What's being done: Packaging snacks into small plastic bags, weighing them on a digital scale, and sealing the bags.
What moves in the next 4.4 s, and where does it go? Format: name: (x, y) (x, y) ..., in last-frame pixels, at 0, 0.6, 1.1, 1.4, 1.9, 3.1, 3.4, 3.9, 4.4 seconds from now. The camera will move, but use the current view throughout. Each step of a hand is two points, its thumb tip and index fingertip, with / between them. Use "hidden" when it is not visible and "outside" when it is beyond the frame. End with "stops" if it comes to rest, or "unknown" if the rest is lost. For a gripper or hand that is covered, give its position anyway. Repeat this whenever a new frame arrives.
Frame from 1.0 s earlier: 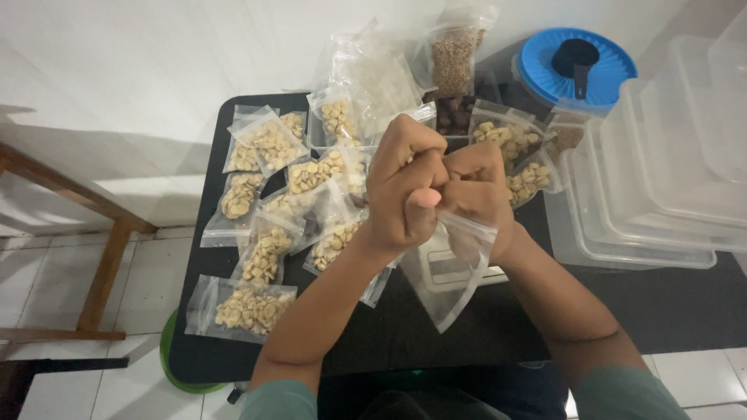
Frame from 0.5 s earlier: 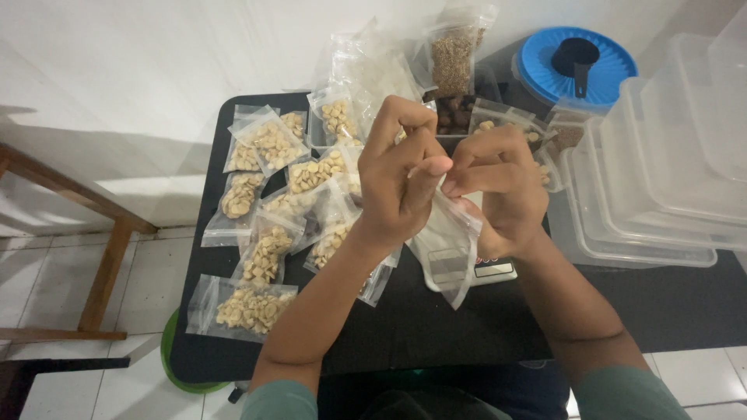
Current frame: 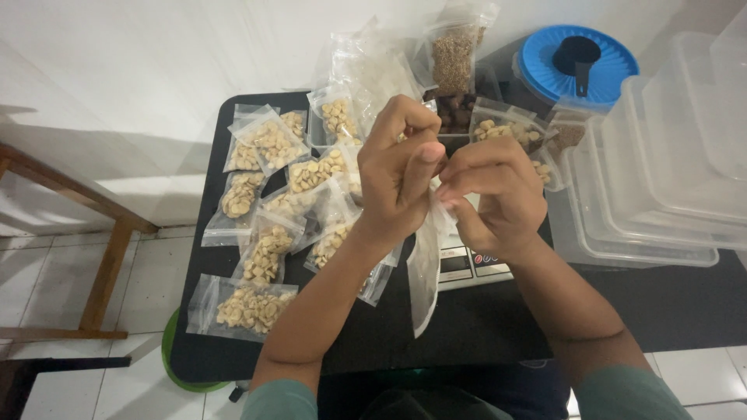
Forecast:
empty clear zip bag: (427, 259) (431, 256) (434, 257) (437, 183) (439, 189) (425, 120) (420, 115) (406, 124) (403, 129)
left hand: (437, 148)/(428, 181) (425, 150)/(433, 184) (434, 164)/(435, 186) (484, 239)/(464, 154) (478, 255)/(472, 139) (479, 171)/(441, 150) (460, 146)/(451, 147) (452, 160)/(427, 175) (445, 151)/(425, 170)
right hand: (443, 200)/(439, 188) (442, 211)/(449, 204) (436, 222)/(463, 224) (477, 197)/(495, 185) (479, 190)/(490, 179) (463, 161)/(459, 163) (461, 149)/(465, 162) (439, 157)/(453, 167) (443, 158)/(441, 172)

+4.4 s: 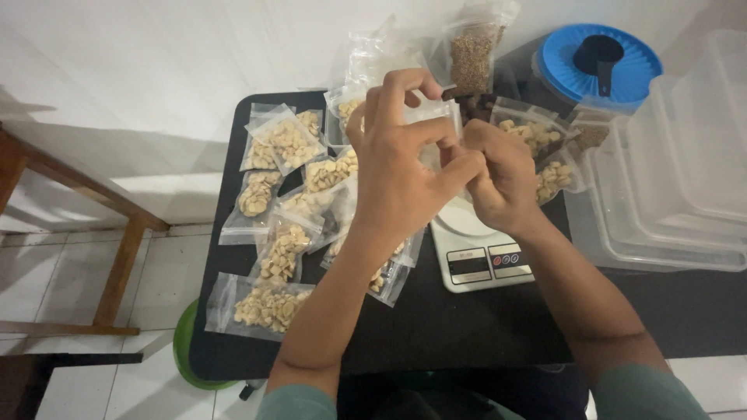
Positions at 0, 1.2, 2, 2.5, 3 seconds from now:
empty clear zip bag: (430, 128) (458, 116) (478, 38) (409, 56) (417, 63)
left hand: (470, 150)/(449, 170) (471, 133)/(462, 143) (387, 130)/(374, 91) (382, 132)/(370, 103) (385, 125)/(371, 99)
right hand: (468, 158)/(463, 172) (473, 157)/(483, 155) (461, 68)/(464, 60) (403, 83)/(424, 89) (444, 18)/(454, 23)

